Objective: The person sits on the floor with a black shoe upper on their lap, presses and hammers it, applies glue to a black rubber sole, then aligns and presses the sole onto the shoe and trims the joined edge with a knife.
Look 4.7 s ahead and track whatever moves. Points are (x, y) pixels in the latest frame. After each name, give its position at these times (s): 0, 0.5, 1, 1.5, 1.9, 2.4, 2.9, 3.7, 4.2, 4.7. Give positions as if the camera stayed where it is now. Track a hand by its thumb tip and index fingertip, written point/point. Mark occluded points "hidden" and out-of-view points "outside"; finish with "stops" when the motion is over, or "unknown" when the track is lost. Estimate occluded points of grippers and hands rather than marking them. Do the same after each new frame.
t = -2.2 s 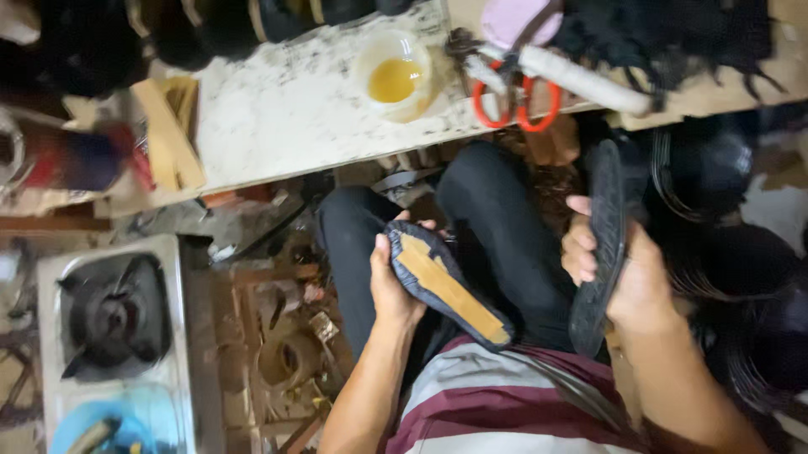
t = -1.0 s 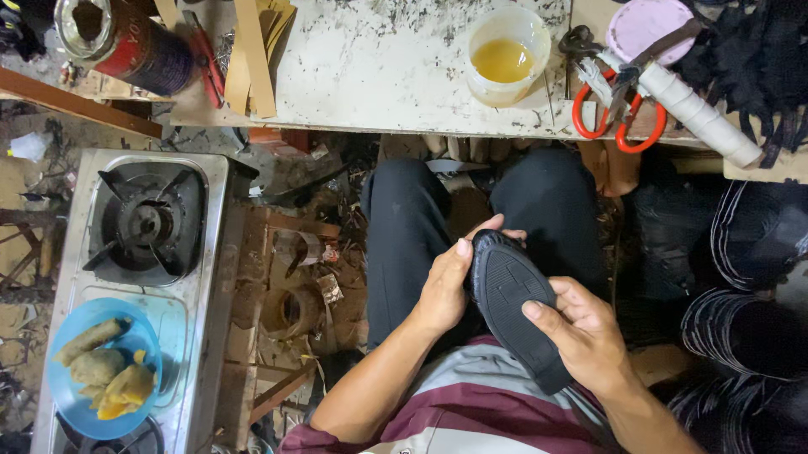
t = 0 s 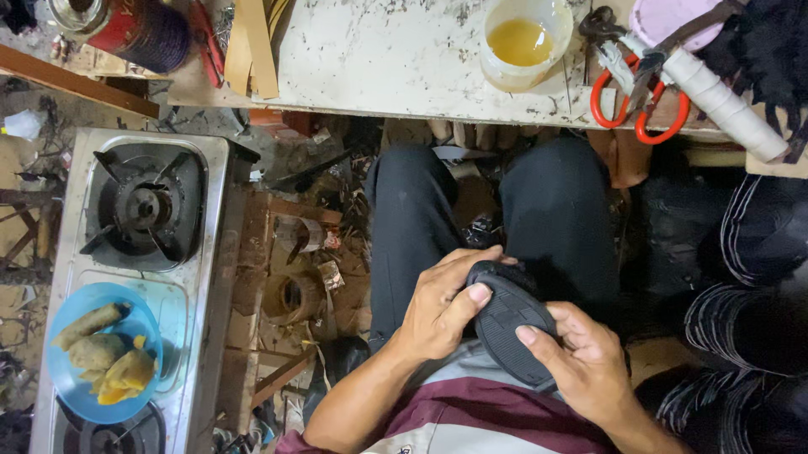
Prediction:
black shoe upper on wooden last: (508, 280) (503, 288) (485, 299) (474, 314) (474, 321) (479, 323) (482, 323) (500, 273) (506, 219) (508, 216)
black rubber sole: (515, 330) (505, 337) (479, 338) (451, 346) (444, 353) (467, 361) (476, 363) (507, 307) (504, 283) (505, 276)
left hand: (482, 291)/(498, 251) (481, 308)/(484, 261) (442, 308)/(451, 289) (412, 329)/(413, 310) (413, 335)/(407, 324) (425, 337)/(413, 321) (449, 345)/(436, 318) (461, 314)/(449, 290) (488, 269)/(478, 239) (495, 236)/(485, 230)
right hand: (525, 335)/(523, 319) (513, 342)/(512, 329) (494, 349)/(497, 342) (469, 348)/(477, 344) (456, 356)/(467, 351) (506, 371)/(502, 350) (502, 356)/(509, 347) (547, 309)/(554, 261) (531, 262)/(537, 238) (523, 254)/(532, 233)

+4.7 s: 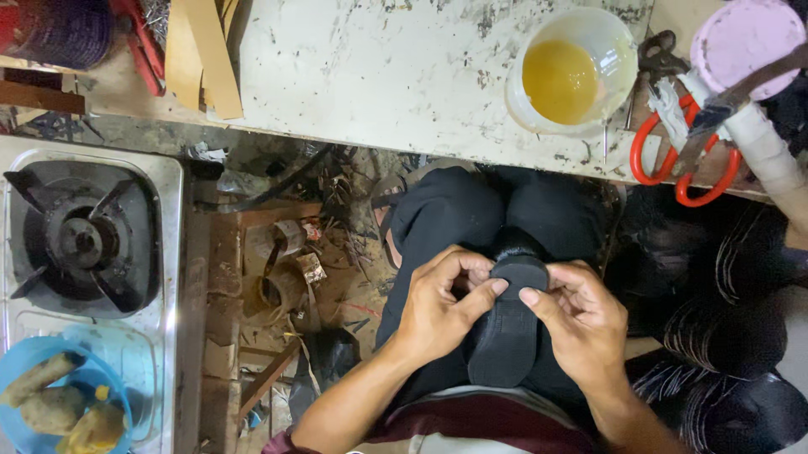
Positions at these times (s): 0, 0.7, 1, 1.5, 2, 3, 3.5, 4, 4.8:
black shoe upper on wooden last: (515, 255) (517, 292) (515, 304) (488, 358) (463, 363) (446, 363) (458, 364) (478, 368) (496, 383)
black rubber sole: (509, 323) (509, 350) (507, 363) (492, 397) (467, 407) (446, 398) (463, 396) (481, 396) (491, 408)
left hand: (501, 284)/(490, 273) (506, 333)/(515, 280) (518, 333)/(505, 304) (504, 400)/(498, 330) (446, 394)/(443, 352) (432, 390)/(420, 363) (432, 395)/(422, 367) (448, 416)/(444, 356) (493, 422)/(493, 363)
right hand: (528, 295)/(539, 271) (533, 329)/(549, 307) (525, 335)/(546, 312) (504, 382)/(517, 361) (484, 391)/(492, 372) (466, 397)/(466, 392) (494, 399)/(500, 387) (515, 389)/(528, 359) (506, 406)/(520, 359)

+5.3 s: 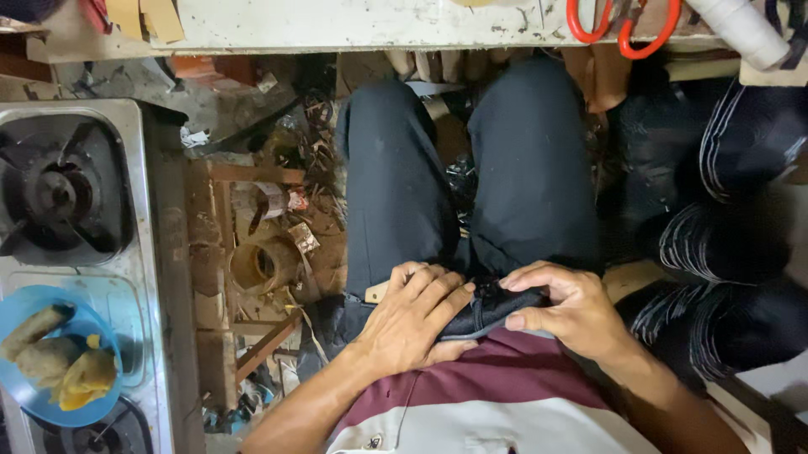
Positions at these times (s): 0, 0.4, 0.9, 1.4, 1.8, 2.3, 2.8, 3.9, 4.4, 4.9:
black shoe upper on wooden last: (480, 305) (473, 267) (472, 245) (479, 252) (474, 267) (470, 271) (469, 271) (476, 278) (504, 256) (494, 245)
black rubber sole: (490, 329) (483, 298) (432, 249) (450, 274) (474, 299) (474, 300) (475, 309) (484, 313) (500, 291) (479, 278)
left hand: (472, 346)/(469, 285) (453, 309)/(448, 249) (454, 245)/(404, 128) (453, 219)/(418, 155) (405, 293)/(405, 259) (452, 306)/(442, 267) (452, 311)/(440, 278) (441, 329)/(425, 291) (420, 291)/(375, 205) (409, 287)/(375, 206)
right hand: (514, 321)/(510, 287) (531, 266)/(510, 219) (497, 281)/(499, 212) (509, 264)/(516, 220) (510, 259)/(501, 232) (494, 298)/(492, 255) (486, 299)/(493, 261) (541, 313)/(541, 244) (563, 295)/(615, 212) (560, 293)/(564, 202)

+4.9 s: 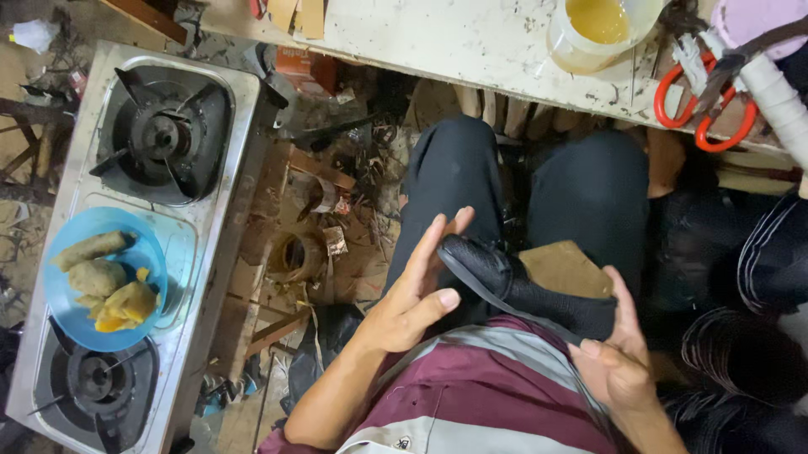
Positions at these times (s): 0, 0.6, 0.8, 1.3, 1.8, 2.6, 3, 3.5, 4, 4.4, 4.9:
black shoe upper on wooden last: (537, 284) (526, 309) (516, 291) (487, 276) (504, 276) (507, 287) (509, 285) (511, 286) (515, 269) (541, 323) (554, 346)
black rubber sole: (515, 311) (508, 345) (488, 308) (492, 273) (536, 279) (542, 288) (541, 286) (544, 289) (552, 256) (565, 324) (577, 347)
hammer with white-wrapped handle: (776, 95) (776, 95) (776, 95) (778, 76) (699, 195) (605, 260) (611, 253) (614, 233) (628, 218) (667, 327) (698, 345)
left hand: (454, 299)/(443, 217) (467, 343)/(474, 281) (453, 296)/(451, 236) (462, 185)/(484, 177) (525, 188)/(527, 197) (557, 212)/(535, 209) (565, 268)/(532, 220) (565, 271)/(532, 220) (563, 268)/(562, 209) (555, 356)/(572, 290) (555, 385)/(605, 288)
right hand: (587, 349)/(604, 265) (583, 352)/(561, 275) (561, 344)/(531, 290) (735, 100)/(761, 62) (685, 186)/(710, 134) (590, 282)/(581, 266) (588, 276)/(582, 272) (590, 262)/(583, 259) (616, 262)/(595, 238) (619, 351)/(611, 312) (640, 372)/(625, 324)

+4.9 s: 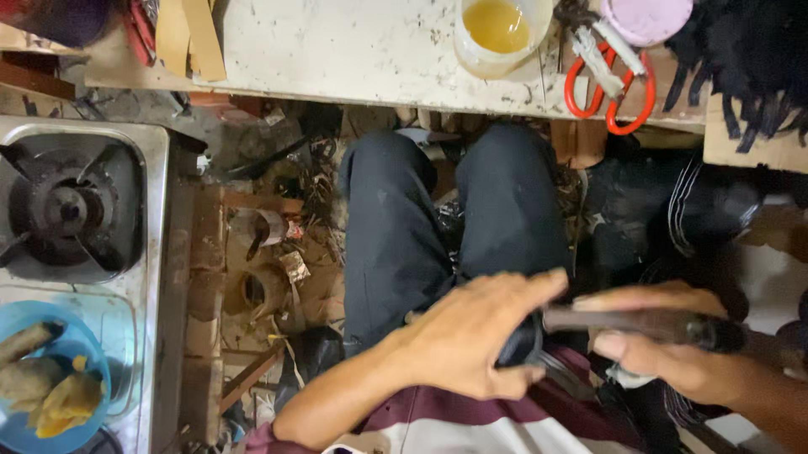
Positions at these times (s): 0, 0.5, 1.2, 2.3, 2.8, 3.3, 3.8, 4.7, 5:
black shoe upper on wooden last: (518, 347) (533, 277) (473, 233) (478, 262) (479, 255) (467, 267) (467, 265) (473, 273) (468, 255)
black rubber sole: (538, 343) (516, 279) (498, 226) (504, 261) (515, 242) (496, 264) (495, 263) (499, 270) (494, 256)
hammer with white-wrapped handle: (638, 330) (652, 330) (548, 361) (550, 267) (578, 275) (577, 249) (567, 243) (582, 221) (594, 224)
left hand: (525, 382)/(552, 282) (508, 350)/(522, 298) (462, 241)/(478, 232) (467, 276)/(483, 259) (469, 241)/(465, 202) (484, 208)/(474, 198) (487, 210)/(475, 203) (497, 234)/(485, 221) (489, 232)/(480, 199)
right hand: (600, 347)/(580, 305) (590, 303)/(602, 258) (513, 340)/(515, 317) (525, 255)/(524, 261) (551, 266)/(535, 255) (531, 242)/(531, 222) (519, 238)/(515, 208) (544, 236)/(531, 218) (549, 237)/(539, 212)

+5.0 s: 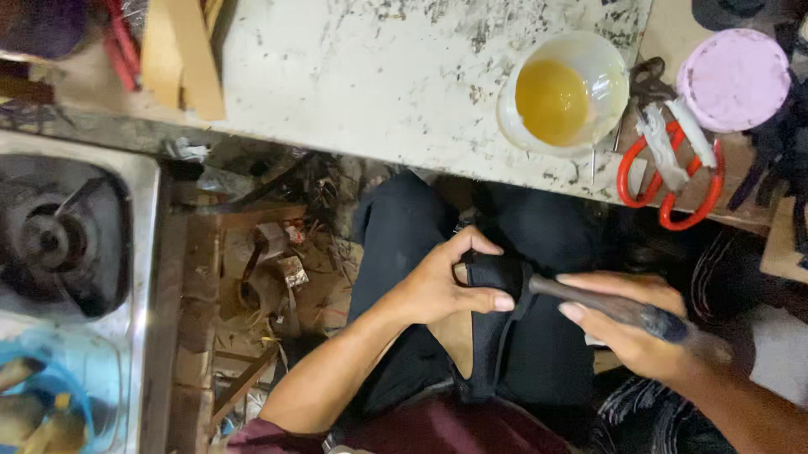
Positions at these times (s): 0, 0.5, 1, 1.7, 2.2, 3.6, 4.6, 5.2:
black shoe upper on wooden last: (480, 325) (494, 439) outside (461, 311) (475, 317) (475, 311) (478, 307) (475, 304)
black rubber sole: (508, 330) (533, 443) outside (497, 308) (508, 321) (506, 314) (510, 315) (505, 309)
hammer with white-wrapped handle: (621, 313) outside outside (528, 447) (577, 373) (583, 374) (561, 427) (572, 368)
left hand: (505, 306)/(499, 261) outside/(507, 427) outside (454, 334)/(475, 321) (476, 347)/(488, 330) (476, 338)/(482, 312) (477, 331)/(486, 313) (475, 330)/(481, 309)
right hand: (569, 316)/(562, 284) outside/(560, 452) outside/(568, 408) (499, 437)/(493, 395) (529, 363)/(526, 336) (535, 379)/(525, 351) (522, 407)/(515, 378) (524, 363)/(519, 344)

